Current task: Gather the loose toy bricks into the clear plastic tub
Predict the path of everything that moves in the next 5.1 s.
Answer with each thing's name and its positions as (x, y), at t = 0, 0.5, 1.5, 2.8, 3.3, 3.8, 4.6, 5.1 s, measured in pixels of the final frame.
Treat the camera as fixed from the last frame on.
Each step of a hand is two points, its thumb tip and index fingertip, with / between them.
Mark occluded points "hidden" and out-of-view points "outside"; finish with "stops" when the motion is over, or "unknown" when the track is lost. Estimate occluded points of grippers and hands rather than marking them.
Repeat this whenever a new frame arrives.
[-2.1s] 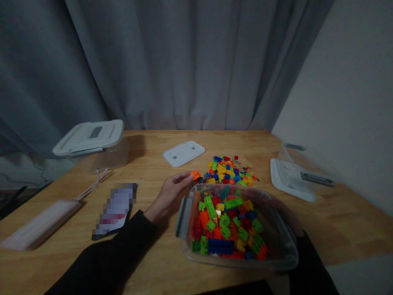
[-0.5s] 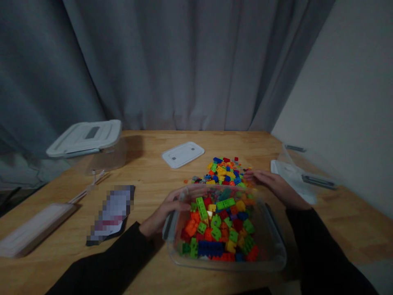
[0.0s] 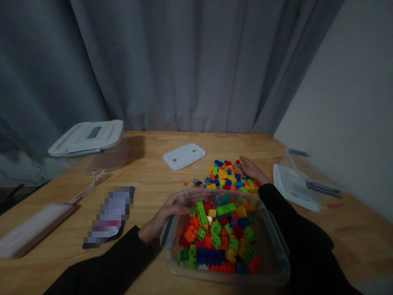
small red brick: (238, 161) (236, 163) (237, 164) (238, 164) (225, 184) (214, 220) (212, 230) (210, 232)
right hand: (241, 164)/(239, 157) (237, 166)/(232, 164) (241, 168)/(235, 165) (243, 161)/(238, 160) (227, 179)/(220, 175) (219, 219)/(213, 224) (220, 226)/(214, 225) (220, 225)/(217, 224)

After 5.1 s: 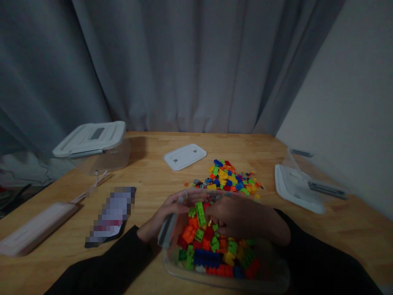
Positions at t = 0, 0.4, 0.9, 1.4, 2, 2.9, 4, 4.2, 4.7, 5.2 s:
lime green brick: hidden hidden (224, 172) (214, 210) (207, 225) stops
tiny orange brick: hidden hidden hidden hidden hidden hidden (235, 168) (235, 168) (236, 154) (229, 177)
right hand: (219, 227)/(217, 225) (221, 219)/(214, 215) (228, 173)/(223, 171) (218, 215)/(212, 208) (215, 205)/(209, 203) (240, 164)/(237, 163) (238, 169)/(236, 170) (239, 168)/(237, 168) (240, 156)/(238, 155) (232, 175)/(228, 176)

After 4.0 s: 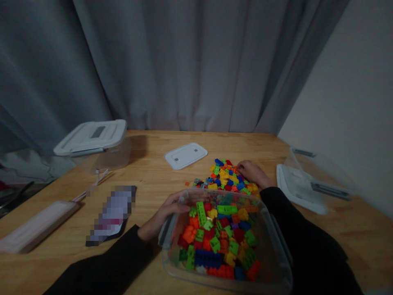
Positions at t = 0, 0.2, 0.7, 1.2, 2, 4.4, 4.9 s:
tiny orange brick: (237, 168) (237, 167) (238, 154) (231, 178) (234, 161) hidden hidden
right hand: (239, 169)/(237, 170) (240, 167)/(239, 168) (242, 156)/(240, 155) (235, 176)/(230, 177) (237, 160)/(234, 161) unknown

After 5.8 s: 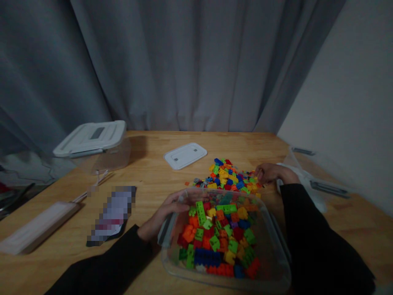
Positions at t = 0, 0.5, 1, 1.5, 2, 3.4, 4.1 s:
small orange brick: (258, 174) (260, 170) (251, 166) (235, 201) (234, 218) stops
right hand: (262, 185)/(256, 178) (262, 177)/(257, 173) (252, 175)/(245, 169) (240, 204)/(229, 198) (239, 220)/(228, 217) (229, 167)/(227, 161) (233, 165)/(230, 167)

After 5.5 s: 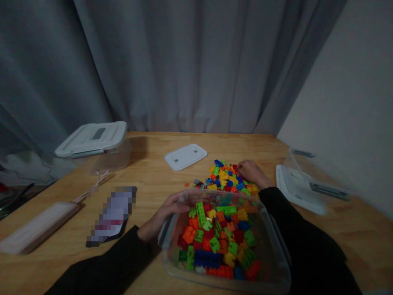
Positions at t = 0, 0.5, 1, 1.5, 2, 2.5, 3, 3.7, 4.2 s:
large red brick: (236, 167) (236, 168) (236, 167) (232, 155) (212, 183) (195, 238) (193, 249) (195, 257) (191, 261)
right hand: (240, 169)/(238, 171) (240, 169)/(238, 172) (241, 168)/(239, 170) (238, 158)/(236, 158) (226, 192)/(223, 187) (211, 244)/(205, 244) (207, 254)/(203, 258) (206, 254)/(203, 260) (211, 220)/(200, 217)

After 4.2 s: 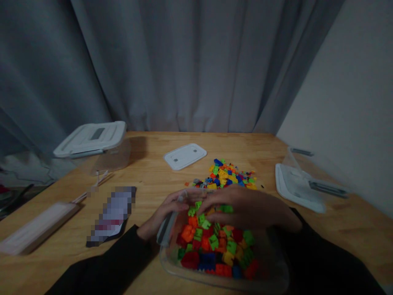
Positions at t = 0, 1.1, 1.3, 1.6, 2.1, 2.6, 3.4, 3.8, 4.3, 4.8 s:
orange studded brick: hidden (227, 167) (227, 167) (227, 167) (228, 167) (228, 167) (228, 166) (222, 164) (201, 213) (199, 241)
right hand: (210, 218)/(199, 216) (231, 168)/(225, 165) (232, 168)/(226, 165) (233, 168)/(227, 166) (233, 169)/(229, 167) (233, 168)/(229, 167) (233, 165)/(228, 164) (227, 166)/(222, 163) (212, 213)/(200, 209) (205, 243)/(199, 250)

